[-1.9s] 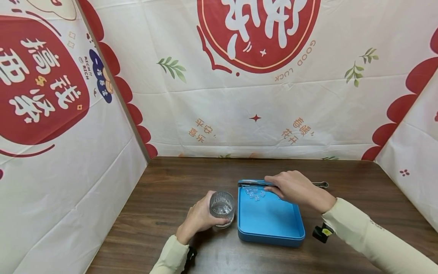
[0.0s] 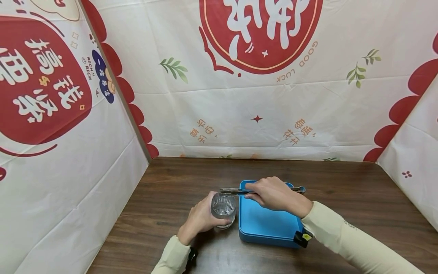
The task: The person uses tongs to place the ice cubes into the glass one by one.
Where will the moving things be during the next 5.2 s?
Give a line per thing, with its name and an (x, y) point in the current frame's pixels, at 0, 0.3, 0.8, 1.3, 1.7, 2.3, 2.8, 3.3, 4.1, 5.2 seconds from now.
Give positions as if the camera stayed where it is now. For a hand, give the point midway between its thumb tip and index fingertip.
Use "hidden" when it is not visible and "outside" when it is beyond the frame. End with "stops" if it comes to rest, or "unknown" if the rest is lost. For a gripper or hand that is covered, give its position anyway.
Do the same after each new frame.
metal tongs: (260, 191) (260, 192) (266, 190) (280, 187) (285, 191) (289, 196) (289, 200) stops
right hand: (257, 199) (257, 200) (260, 195) (273, 188) (278, 191) (283, 197) (283, 201) stops

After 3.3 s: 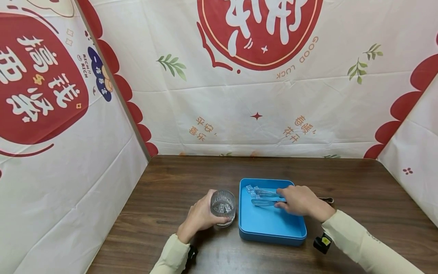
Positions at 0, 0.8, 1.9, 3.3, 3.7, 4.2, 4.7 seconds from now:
metal tongs: (289, 199) (290, 198) (290, 198) (288, 191) (282, 189) (271, 188) (265, 187)
clear ice cube: (257, 196) (258, 197) (256, 194) (253, 186) (246, 184) (235, 186) (228, 187)
right hand: (283, 201) (284, 202) (284, 200) (283, 195) (277, 194) (268, 195) (260, 194)

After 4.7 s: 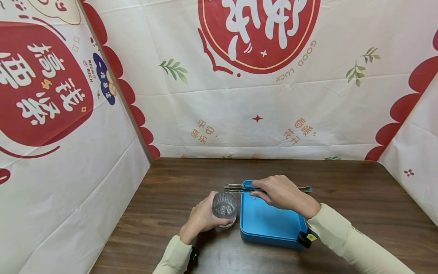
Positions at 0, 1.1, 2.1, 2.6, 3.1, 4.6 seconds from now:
metal tongs: (265, 189) (267, 193) (286, 197) stops
right hand: (261, 195) (261, 197) (279, 196) (280, 200) stops

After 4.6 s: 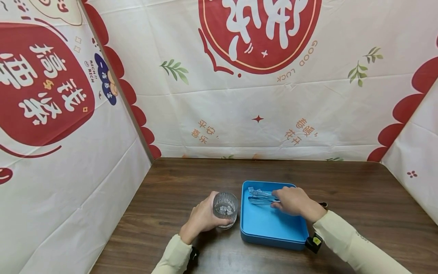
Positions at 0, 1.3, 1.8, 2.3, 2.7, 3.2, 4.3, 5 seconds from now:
metal tongs: (285, 201) (285, 201) (285, 201) (287, 198) (288, 194) (287, 191) (272, 195) (266, 205)
clear ice cube: (254, 196) (254, 197) (253, 196) (253, 191) (253, 186) (252, 183) (233, 189) (227, 199)
right hand: (279, 204) (278, 203) (278, 201) (280, 199) (280, 194) (279, 192) (266, 201) (259, 209)

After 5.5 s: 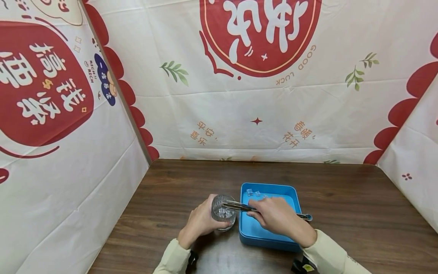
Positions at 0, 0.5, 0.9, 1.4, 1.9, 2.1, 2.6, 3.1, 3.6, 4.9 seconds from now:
metal tongs: (265, 211) (264, 213) (265, 214) (268, 216) (276, 215) (283, 214) (299, 213) (303, 204) (299, 198) (293, 195)
right hand: (257, 215) (257, 217) (256, 215) (259, 215) (265, 212) (273, 212) (288, 210) (293, 204) (290, 199) (286, 196)

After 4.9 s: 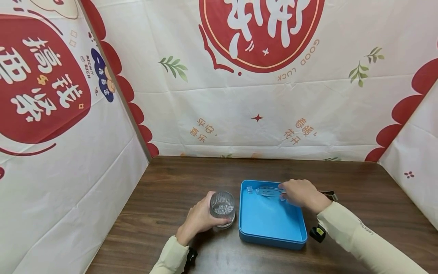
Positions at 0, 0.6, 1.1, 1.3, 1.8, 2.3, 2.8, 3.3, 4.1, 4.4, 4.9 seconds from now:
metal tongs: (294, 193) (292, 193) (292, 194) (292, 195) (294, 194) (298, 190) (297, 186) (288, 185) (266, 188) (261, 189) (258, 190)
clear ice cube: (264, 192) (263, 191) (262, 192) (262, 192) (263, 191) (265, 184) (260, 178) (250, 178) (228, 184) (224, 186) (221, 187)
right hand: (287, 194) (285, 194) (286, 196) (286, 197) (287, 195) (290, 190) (288, 188) (278, 187) (259, 191) (255, 192) (250, 195)

